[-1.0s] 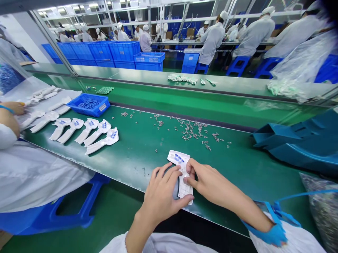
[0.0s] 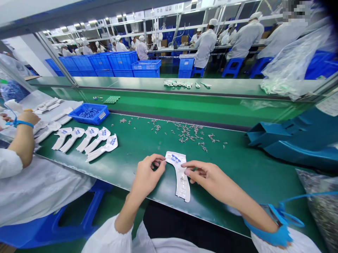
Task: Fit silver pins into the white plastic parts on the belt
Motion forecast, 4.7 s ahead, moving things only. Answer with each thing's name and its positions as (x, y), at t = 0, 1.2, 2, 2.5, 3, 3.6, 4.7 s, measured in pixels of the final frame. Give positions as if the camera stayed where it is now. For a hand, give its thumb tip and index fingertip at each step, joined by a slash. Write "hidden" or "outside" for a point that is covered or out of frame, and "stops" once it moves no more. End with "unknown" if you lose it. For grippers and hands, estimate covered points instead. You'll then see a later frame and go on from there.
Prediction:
white plastic housing with blue print: (180, 171) (180, 168) (179, 150) (284, 114) stops
white plastic housing with blue print: (105, 148) (105, 148) (105, 148) (105, 147) (137, 156) (176, 168) (186, 178)
white plastic housing with blue print: (99, 139) (99, 139) (99, 139) (97, 138) (126, 145) (148, 150) (148, 150)
white plastic housing with blue print: (88, 138) (88, 138) (88, 138) (85, 135) (110, 144) (133, 149) (133, 149)
small silver pin: hidden hidden hidden hidden hidden (222, 145) (182, 168)
left hand: (165, 161)/(166, 160) (190, 192)/(183, 169) (151, 167)/(149, 150) (102, 140)/(92, 134) (132, 150)/(119, 143) (172, 174)/(176, 165) (182, 173)/(185, 170)
right hand: (184, 170)/(180, 170) (186, 177)/(186, 171) (181, 153)/(182, 155) (209, 123)/(207, 122) unknown

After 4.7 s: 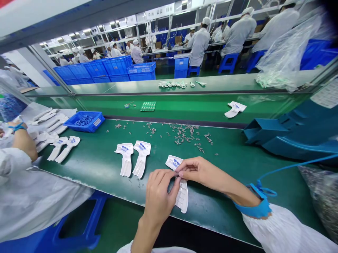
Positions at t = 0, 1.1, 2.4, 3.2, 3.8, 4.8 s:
white plastic housing with blue print: (181, 184) (182, 174) (180, 173) (179, 172) (179, 172) (173, 168)
small silver pin: (177, 174) (184, 182) (182, 178) hidden hidden hidden
small silver pin: hidden hidden (211, 158) (184, 179) (184, 178) (179, 176)
left hand: (177, 179)/(179, 176) (188, 195)/(178, 169) (184, 189)/(175, 167) (185, 189)/(175, 167) (186, 190)/(175, 167) (183, 185)/(169, 160)
right hand: (176, 174)/(174, 175) (184, 180)/(189, 187) (215, 160)/(214, 161) (186, 177)/(189, 183) (184, 177)/(187, 182) (176, 178)/(177, 176)

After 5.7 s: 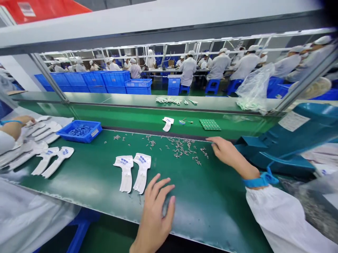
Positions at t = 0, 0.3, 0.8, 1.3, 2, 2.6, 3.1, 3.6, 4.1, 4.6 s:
left hand: (168, 196)/(173, 186) (148, 187)/(152, 179) (186, 167)/(189, 163) (201, 155)/(201, 153) (201, 155)/(199, 149) (202, 154)/(201, 152) (198, 147)/(200, 149) (201, 147)/(200, 162) (202, 153)/(201, 153) (197, 152)/(198, 150)
right hand: (209, 143)/(202, 140) (212, 151)/(206, 148) (204, 149)/(202, 149) (203, 152)/(201, 150) (204, 150)/(202, 147) (202, 152)/(203, 151) (202, 154)/(204, 152) (203, 153)/(204, 152) (204, 151)/(202, 148) (200, 154)/(200, 153)

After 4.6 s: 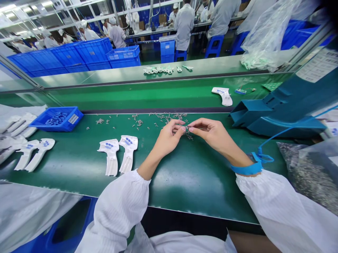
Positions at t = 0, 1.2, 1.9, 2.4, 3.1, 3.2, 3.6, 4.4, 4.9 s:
left hand: (185, 128)/(186, 125) (186, 124)/(183, 137) (187, 127)/(188, 129) (189, 122)/(185, 135) (186, 124)/(186, 126) (186, 124)/(186, 126) (186, 126)/(187, 124) (184, 127)/(184, 136) (188, 134)/(189, 131)

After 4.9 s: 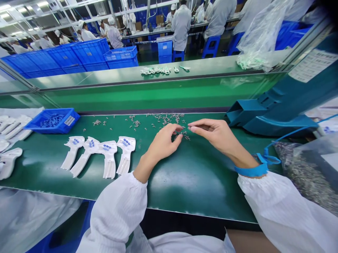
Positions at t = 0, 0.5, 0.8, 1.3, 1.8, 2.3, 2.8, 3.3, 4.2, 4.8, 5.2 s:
white plastic housing with blue print: (126, 153) (126, 153) (126, 153) (126, 153) (126, 153) (126, 153) (126, 153) (129, 179) (134, 185) stops
tangled bunch of silver pins: (188, 127) (187, 129) (186, 129) (189, 129) (188, 128) (191, 126) (186, 135) (147, 168) hidden hidden hidden
left hand: (185, 135)/(186, 132) (187, 133)/(188, 131) (185, 131)/(186, 131) (187, 133)/(188, 131) (187, 127)/(188, 133) (182, 129)/(182, 139) (147, 156)/(150, 150) (149, 193)/(148, 183) (159, 195)/(153, 191) stops
right hand: (190, 129)/(189, 126) (188, 131)/(188, 128) (188, 130)/(186, 129) (188, 129)/(190, 125) (190, 130)/(188, 128) (191, 127)/(193, 123) (184, 138)/(186, 133) (156, 178)/(148, 172) (158, 170)/(150, 167) (154, 170)/(146, 171) (155, 165)/(154, 163)

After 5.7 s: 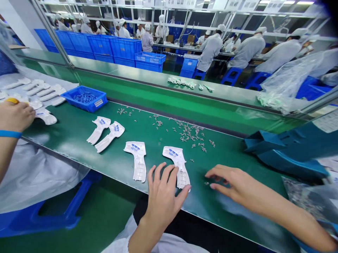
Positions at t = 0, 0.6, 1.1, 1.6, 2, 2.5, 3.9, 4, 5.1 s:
white plastic housing with blue print: (179, 162) (181, 161) (181, 161) (180, 162) (180, 161) (180, 162) (209, 109) stops
white plastic housing with blue print: (138, 158) (138, 158) (138, 158) (138, 158) (138, 158) (138, 158) (141, 156) (151, 157) (175, 166)
small silver pin: (207, 183) (201, 178) (186, 171) (185, 171) (185, 171) (185, 172) hidden hidden hidden
left hand: (187, 184)/(181, 170) (187, 184)/(183, 171) (186, 183)/(184, 170) (187, 184)/(181, 169) (187, 184)/(181, 169) (187, 184)/(181, 170) (148, 168)/(150, 160) (157, 171)/(159, 163) (206, 140)/(204, 145)
right hand: (211, 183)/(205, 180) (203, 176)/(200, 181) (188, 170)/(187, 174) (187, 171)/(187, 175) (188, 170)/(188, 174) (185, 171)/(188, 170) (213, 140)/(208, 138) (212, 144)/(208, 140) (210, 142)/(208, 140)

